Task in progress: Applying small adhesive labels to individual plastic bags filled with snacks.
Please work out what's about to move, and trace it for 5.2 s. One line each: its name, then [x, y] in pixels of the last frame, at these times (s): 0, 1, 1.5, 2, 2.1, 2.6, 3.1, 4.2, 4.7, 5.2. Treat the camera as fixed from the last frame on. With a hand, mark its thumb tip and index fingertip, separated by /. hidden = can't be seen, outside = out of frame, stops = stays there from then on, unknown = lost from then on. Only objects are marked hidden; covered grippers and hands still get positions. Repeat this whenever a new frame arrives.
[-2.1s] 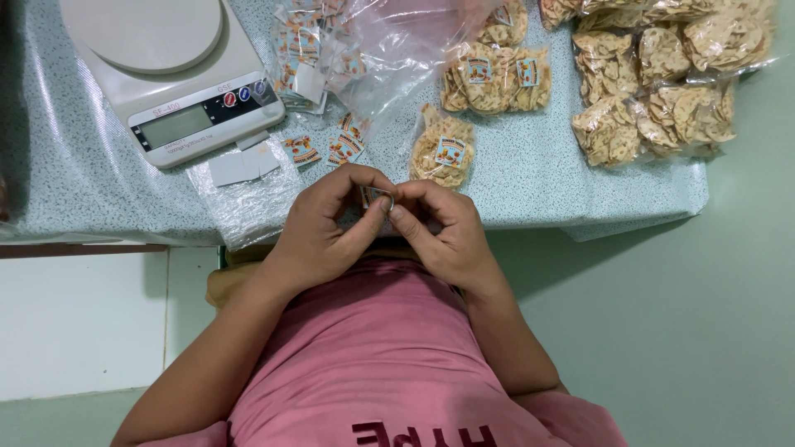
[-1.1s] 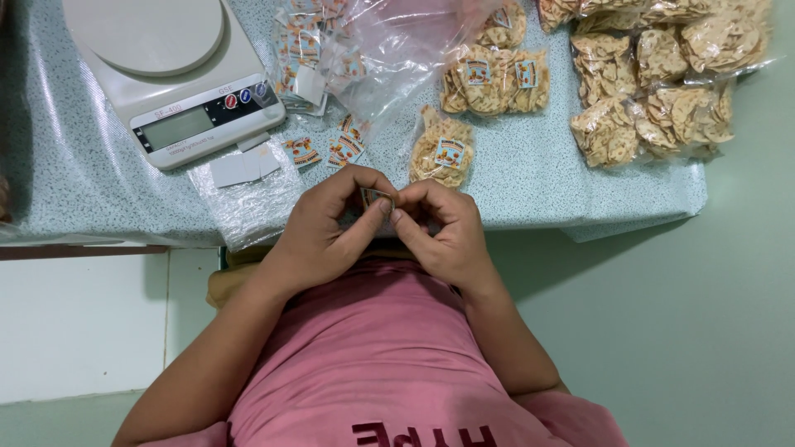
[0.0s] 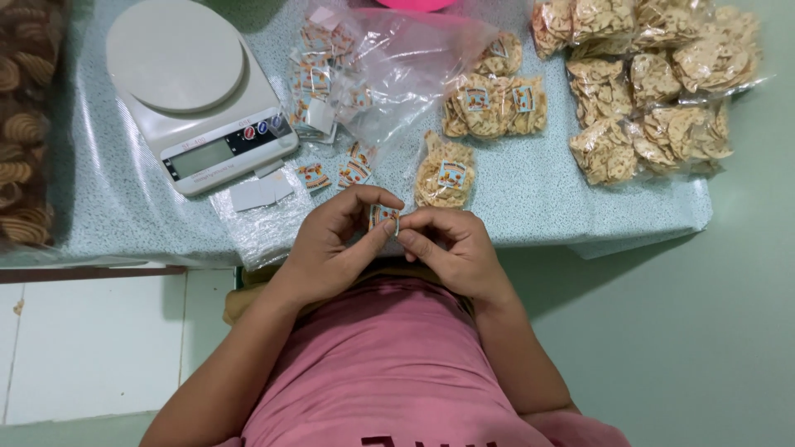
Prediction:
small printed adhesive label: [384, 219] [368, 194] [373, 199] [373, 193] [375, 192] [381, 198] [383, 200] [374, 207] stops
left hand: [389, 223]/[400, 201] [368, 200]/[376, 202] [377, 203]/[382, 201] [376, 200]/[378, 183] [376, 199]/[364, 169] [373, 201]/[374, 189] [375, 204]/[377, 197] [380, 209]/[374, 199] stops
right hand: [401, 233]/[390, 232] [384, 207]/[379, 206] [392, 212]/[386, 209] [389, 206]/[380, 209] [388, 207]/[381, 207] [382, 213]/[378, 209] [383, 214]/[380, 210] [384, 219]/[384, 217] [383, 223]/[387, 218] [384, 226]/[385, 222]

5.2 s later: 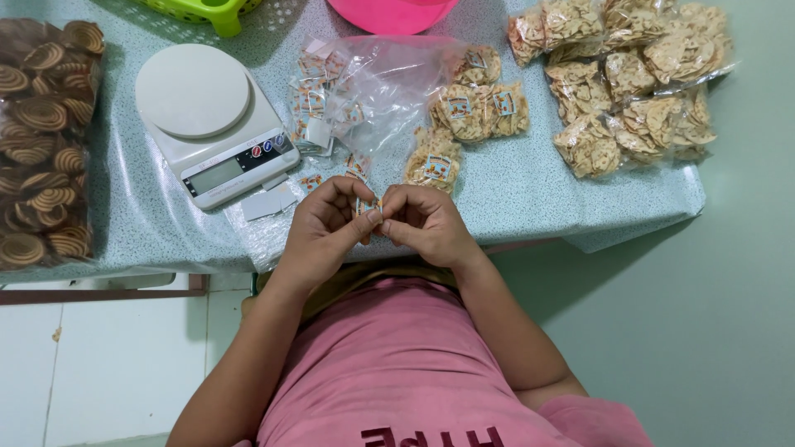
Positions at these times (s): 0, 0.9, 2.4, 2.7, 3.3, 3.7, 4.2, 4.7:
small printed adhesive label: [368, 207] [361, 199] [338, 221] [337, 213] [294, 197] [358, 209] stops
labeled clear bag of chips: [432, 160] [432, 160] [432, 160] [432, 160] [466, 154] [475, 161] [483, 163] [484, 98]
unlabeled clear bag of chips: [586, 147] [586, 147] [400, 225] [389, 224] [407, 170] [388, 183] [382, 179] [382, 179]
left hand: [375, 213]/[371, 198] [370, 202]/[368, 192] [339, 229]/[328, 219] [338, 220]/[329, 213] [298, 202]/[286, 215] [360, 214]/[355, 223] stops
right hand: [379, 225]/[381, 221] [597, 141]/[636, 130] [404, 250]/[413, 208] [395, 242]/[409, 210] [423, 179]/[435, 160] [392, 197]/[414, 169] [453, 176]/[495, 135] [460, 116]/[496, 74]

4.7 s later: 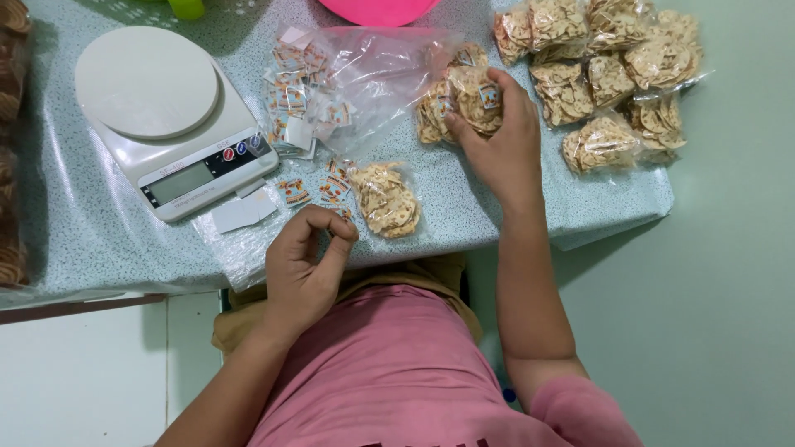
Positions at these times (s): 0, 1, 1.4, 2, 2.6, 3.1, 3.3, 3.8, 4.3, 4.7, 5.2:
small printed adhesive label: [347, 226] [372, 223] [374, 221] [372, 222] stops
left hand: [346, 230]/[349, 235] [379, 221]/[381, 210] [384, 217]/[386, 208] [383, 220]/[387, 211] [381, 220]/[387, 208] [381, 220]/[388, 210] [381, 219]/[389, 209] [379, 219]/[390, 210] [379, 219]/[389, 213] [379, 220]/[388, 214] [378, 223]/[390, 221]
right hand: [451, 118]/[487, 75] [392, 220]/[387, 216] [384, 224]/[383, 217] stops

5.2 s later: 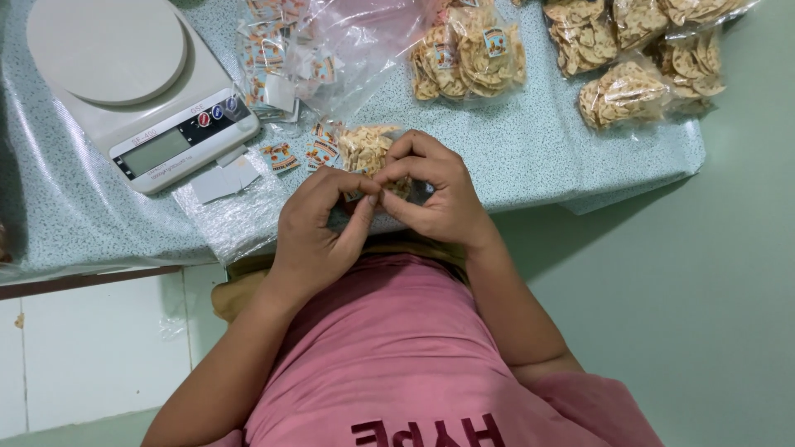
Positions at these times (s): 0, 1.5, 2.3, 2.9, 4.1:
small printed adhesive label: [358, 194] [348, 178] [360, 188] stops
left hand: [368, 191]/[379, 188] [353, 182]/[361, 150] [370, 192]/[369, 162] [372, 188]/[370, 182] [375, 194]/[371, 184]

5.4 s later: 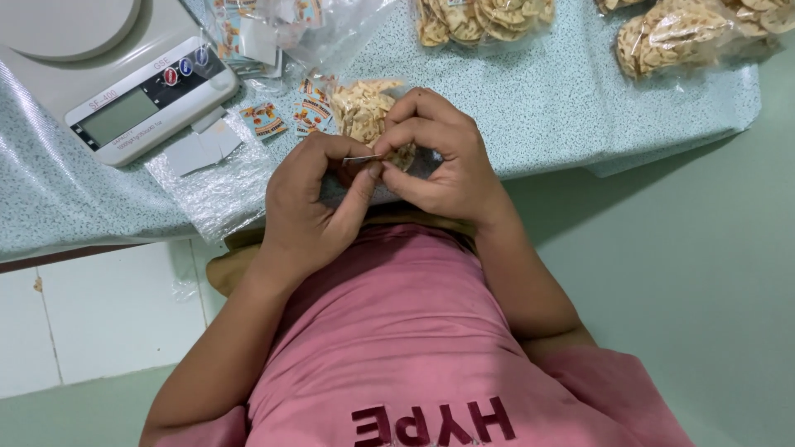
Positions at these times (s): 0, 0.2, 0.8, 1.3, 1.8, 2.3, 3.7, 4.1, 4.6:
small printed adhesive label: [360, 159] [361, 158] [361, 159] [362, 161] [361, 160] [362, 160] [360, 158] [365, 153] [375, 150]
left hand: [371, 161]/[370, 152] [372, 161]/[370, 152] [373, 165]/[366, 157] [372, 166]/[365, 158] [371, 165]/[366, 159] [371, 166]/[366, 157] [368, 165]/[360, 159] [375, 162]/[357, 140] [382, 172]/[375, 151]

